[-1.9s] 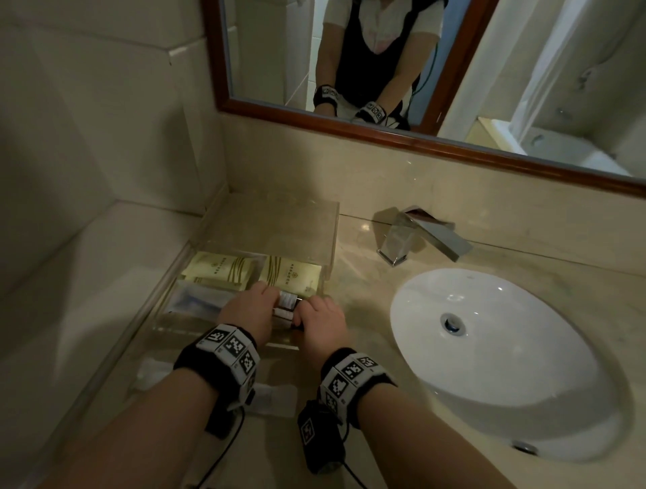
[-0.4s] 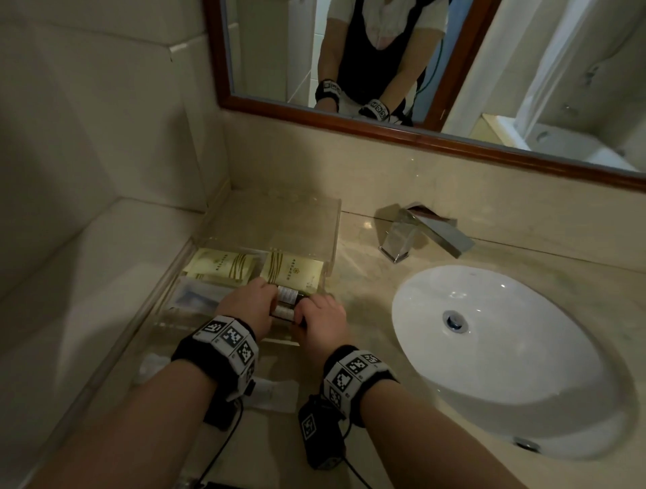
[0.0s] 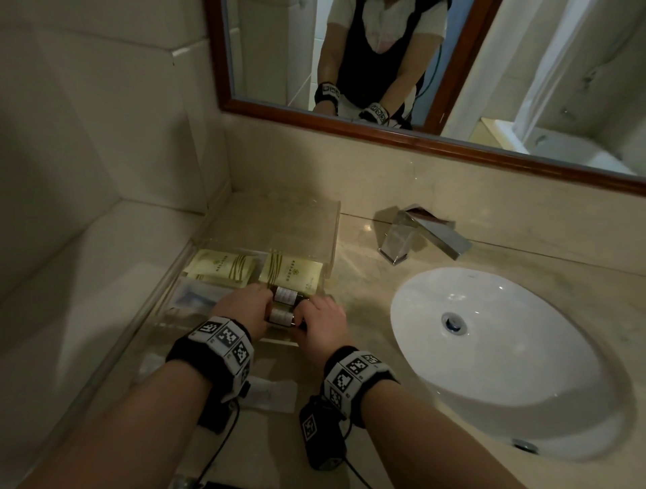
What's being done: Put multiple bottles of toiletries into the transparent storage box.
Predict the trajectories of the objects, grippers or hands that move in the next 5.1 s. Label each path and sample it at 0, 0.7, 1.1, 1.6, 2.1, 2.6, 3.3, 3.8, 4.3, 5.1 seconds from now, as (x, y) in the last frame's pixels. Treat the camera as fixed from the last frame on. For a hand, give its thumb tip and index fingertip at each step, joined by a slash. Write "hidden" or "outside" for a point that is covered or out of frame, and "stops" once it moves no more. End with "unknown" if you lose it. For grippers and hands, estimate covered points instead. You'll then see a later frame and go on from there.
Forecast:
left hand: (269, 317)/(271, 309) (267, 307)/(267, 298) (263, 311)/(262, 302) (266, 301)/(267, 298) (263, 307)/(265, 295) (263, 313)/(262, 303) (263, 304)/(266, 296) (257, 306)/(259, 297) (260, 306)/(260, 298) (262, 307)/(259, 298)

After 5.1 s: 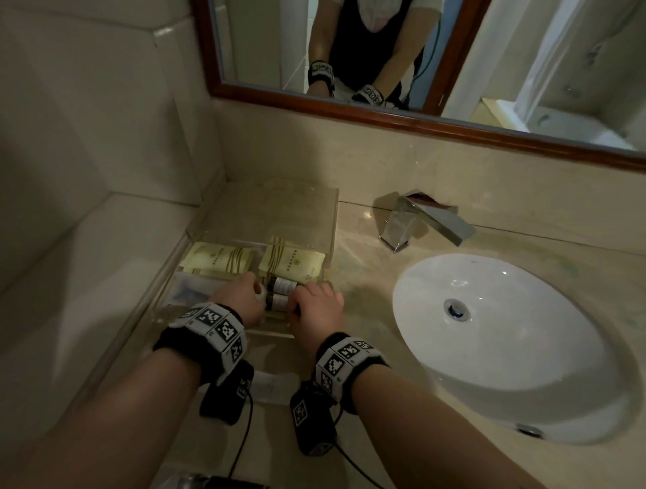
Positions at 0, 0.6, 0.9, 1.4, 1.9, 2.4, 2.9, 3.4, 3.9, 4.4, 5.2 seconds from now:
small dark bottle with white label: (280, 302) (283, 304) (285, 304) (289, 307) (281, 322) (281, 322) (281, 322) (281, 322) (281, 322) (281, 322) (286, 299)
small round white soap: hidden hidden hidden hidden (433, 415) (424, 414) (365, 336) (296, 301) (288, 294) (264, 293) (269, 315)
left hand: (261, 300)/(258, 290) (269, 305)/(259, 287) (268, 308)/(260, 288) (281, 310)/(268, 289) (383, 392)/(376, 374) (396, 419)/(387, 400) (346, 346)/(341, 335) (262, 292)/(262, 289) (275, 294)/(280, 284) (264, 298)/(256, 288) (269, 313)/(256, 320)
right hand: (294, 306)/(288, 302) (304, 310)/(300, 310) (313, 312)/(312, 314) (391, 334)/(392, 326) (440, 415)/(443, 387) (421, 433)/(421, 391) (361, 344)/(359, 322) (296, 299)/(293, 285) (295, 297)/(294, 287) (286, 307)/(283, 290) (298, 300)/(295, 286)

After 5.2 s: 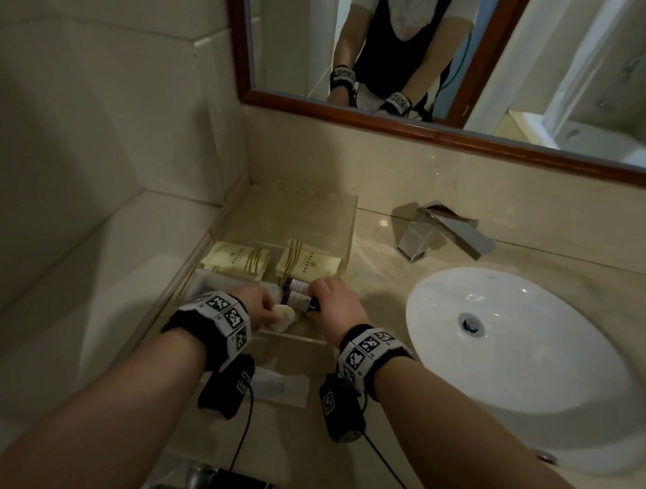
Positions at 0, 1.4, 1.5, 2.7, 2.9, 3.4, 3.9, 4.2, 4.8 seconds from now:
small round white soap: (283, 316) hidden hidden (307, 321) stops
long white toiletry packet: (264, 384) (264, 384) (264, 384) (264, 384) (214, 386) (242, 300) (247, 312) (248, 316) (258, 316)
left hand: (283, 314)/(270, 320) (355, 296)/(350, 294) (366, 299)/(362, 297) (237, 341)/(237, 333) (210, 346)/(218, 340) (214, 288)/(220, 281) (189, 290)/(197, 289) (188, 291)/(193, 292) (185, 286)/(189, 285)
right hand: (311, 303)/(310, 289) (391, 299)/(392, 291) (406, 303)/(406, 294) (258, 395)/(254, 368) (257, 380)/(251, 359) (273, 318)/(271, 302) (280, 318)/(280, 307) (280, 315)/(272, 307) (291, 315)/(284, 311)

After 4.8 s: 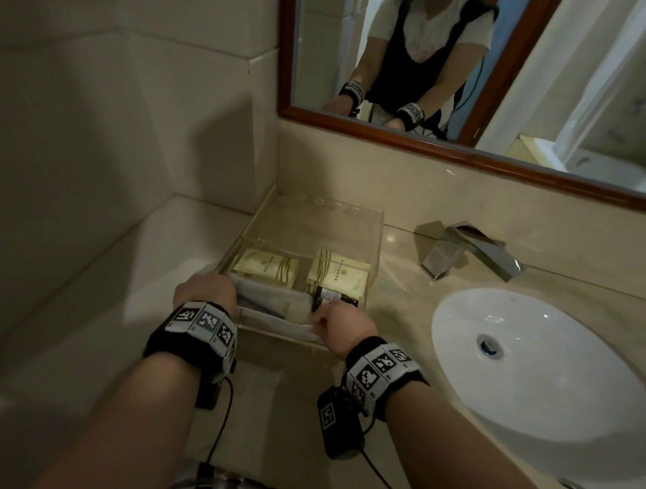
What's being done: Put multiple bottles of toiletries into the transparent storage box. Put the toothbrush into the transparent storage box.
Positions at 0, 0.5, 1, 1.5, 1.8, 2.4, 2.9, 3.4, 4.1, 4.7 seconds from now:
long white toiletry packet: (275, 325) (227, 306) stops
long white toothbrush packet: hidden hidden outside outside outside outside outside outside (366, 301) (279, 300)
left hand: (220, 292)/(222, 291) (330, 288)/(333, 277) (564, 357)/(558, 338) outside outside outside outside outside (315, 275)/(313, 269) (226, 279)/(236, 275)
right hand: (322, 326)/(313, 322) (385, 314)/(382, 314) (598, 388)/(585, 387) outside outside outside outside outside (407, 312)/(392, 303) (327, 305)/(316, 301)

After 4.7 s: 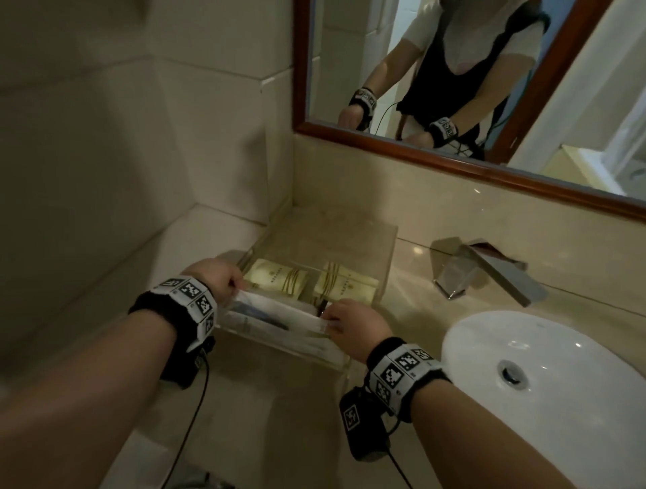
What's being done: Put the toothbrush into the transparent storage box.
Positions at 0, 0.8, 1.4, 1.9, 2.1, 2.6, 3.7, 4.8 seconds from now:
long white toothbrush packet: (283, 312) (267, 325) (276, 331) (317, 342) stops
left hand: (233, 288)/(244, 284) (224, 298)/(235, 298) (243, 308)/(250, 310) (331, 296)/(337, 274) (330, 294)/(336, 276) (328, 292)/(331, 285) (341, 311)/(337, 281) (341, 306)/(335, 280)
right hand: (330, 319)/(320, 315) (308, 332)/(308, 330) (308, 335)/(312, 326) (355, 306)/(355, 289) (353, 304)/(356, 282) (346, 297)/(348, 280) (355, 323)/(356, 323) (357, 312)/(356, 307)

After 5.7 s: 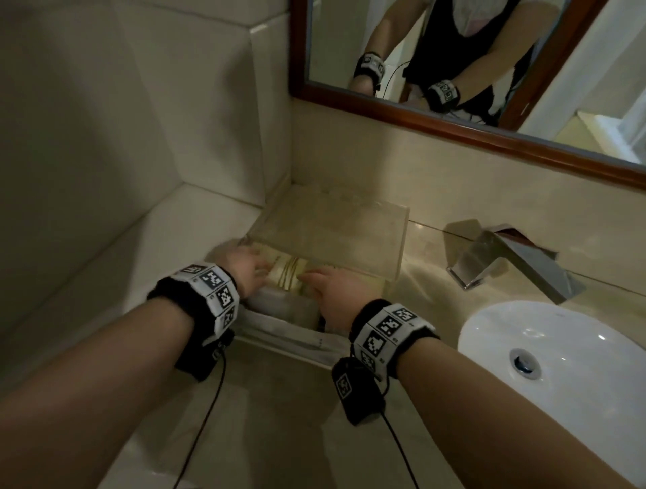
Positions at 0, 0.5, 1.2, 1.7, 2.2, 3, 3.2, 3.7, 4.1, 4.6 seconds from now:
long white toothbrush packet: (285, 329) (285, 329) (285, 329) (254, 317) (261, 319) (284, 335) (298, 341) (331, 351) stops
left hand: (273, 270)/(275, 257) (271, 267)/(275, 261) (260, 279)/(263, 268) (217, 301)/(228, 290) (226, 322)/(235, 308) (232, 311)/(243, 308) (268, 326)/(288, 306) (323, 348)/(341, 340) (319, 338)/(337, 326) (318, 339)/(341, 310)
right hand: (320, 290)/(298, 271) (310, 276)/(302, 272) (315, 287)/(305, 288) (273, 337)/(278, 331) (282, 331)/(284, 330) (334, 349)/(329, 333) (355, 331)/(342, 333) (367, 355)/(352, 340) (380, 349)/(357, 329) (373, 335)/(351, 309)

